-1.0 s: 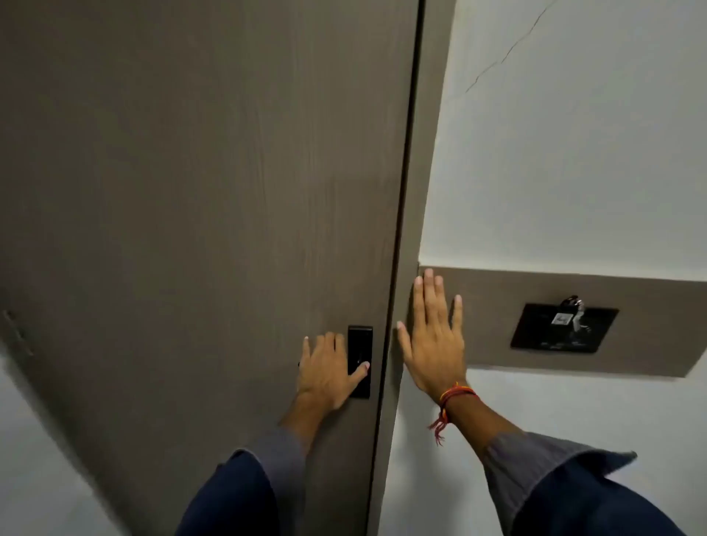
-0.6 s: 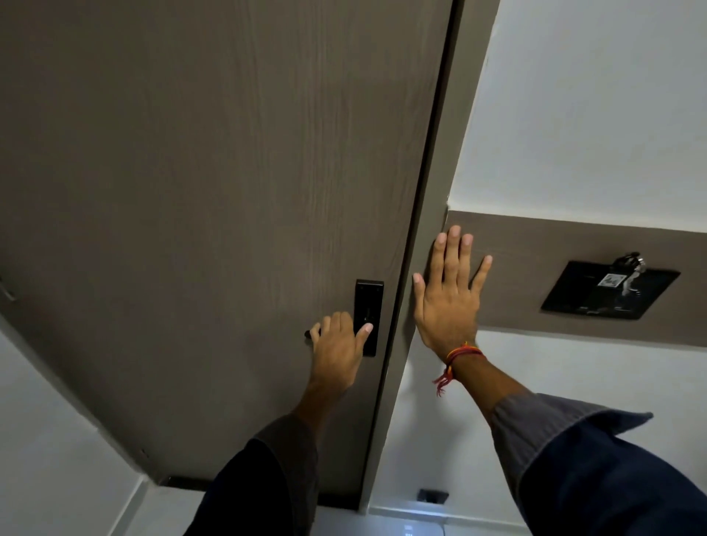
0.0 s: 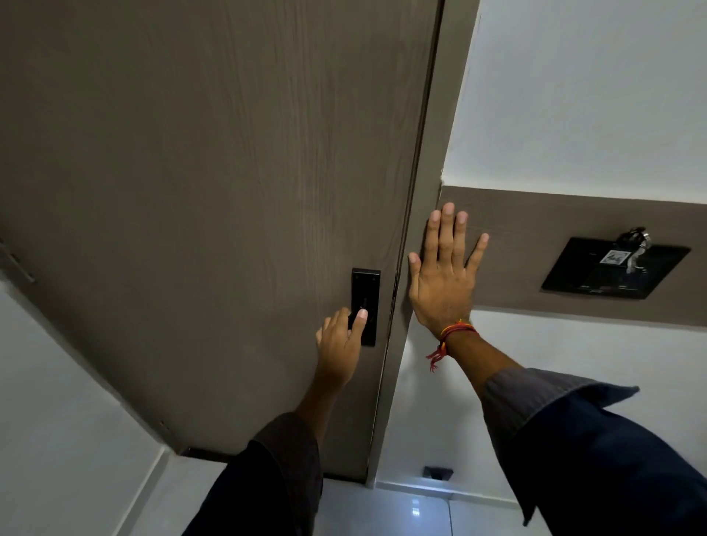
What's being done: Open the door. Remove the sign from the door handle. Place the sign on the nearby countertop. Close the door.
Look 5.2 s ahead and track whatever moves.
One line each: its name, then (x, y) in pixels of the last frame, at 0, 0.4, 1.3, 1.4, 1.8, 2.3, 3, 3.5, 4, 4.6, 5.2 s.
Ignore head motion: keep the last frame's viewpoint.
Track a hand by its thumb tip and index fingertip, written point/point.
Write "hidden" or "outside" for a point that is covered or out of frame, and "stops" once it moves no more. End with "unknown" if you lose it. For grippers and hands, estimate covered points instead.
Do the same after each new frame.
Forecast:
brown wooden door: (243, 210) (233, 215) (220, 283) (206, 290) (181, 325) (158, 320) (246, 378) stops
white do-not-disturb sign: hidden hidden (397, 395) (397, 395) (397, 395) (316, 401) (550, 448) outside outside outside hidden
left hand: (360, 313)/(355, 315) (362, 330)/(339, 337) (334, 419)/(311, 422) (326, 436)/(301, 435) (299, 485)/(270, 457) (290, 506)/(255, 472) (509, 422)/(511, 419) outside outside outside (600, 349)/(585, 321)
right hand: (417, 249)/(446, 214) (417, 255)/(444, 212) (421, 283)/(440, 230) (421, 284)/(439, 232) (352, 342)/(342, 302) (286, 352)/(291, 360) (515, 350)/(517, 372) outside outside outside (686, 326)/(641, 285)

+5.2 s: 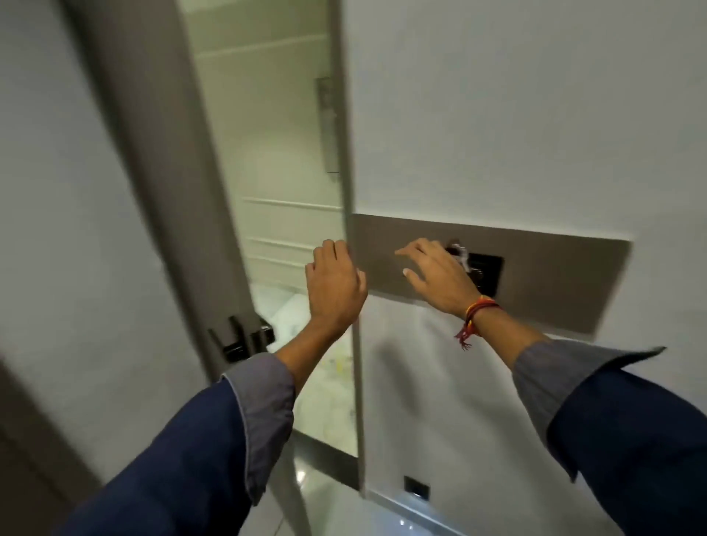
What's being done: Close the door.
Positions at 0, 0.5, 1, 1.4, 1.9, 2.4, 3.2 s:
brown wooden door: (188, 221) (181, 246) (215, 232) (226, 215) (242, 208) (249, 206) (231, 168)
left hand: (354, 271)/(348, 257) (247, 356)/(234, 315) (277, 330)/(274, 299) (310, 309)/(303, 306) (318, 300)/(315, 297) (324, 295)/(321, 293) (317, 286)/(322, 258)
right hand: (407, 270)/(399, 254) (228, 276)/(213, 221) (282, 249)/(283, 199) (323, 234)/(322, 184) (334, 218)/(333, 179) (343, 209)/(337, 176) (336, 202)/(335, 174)

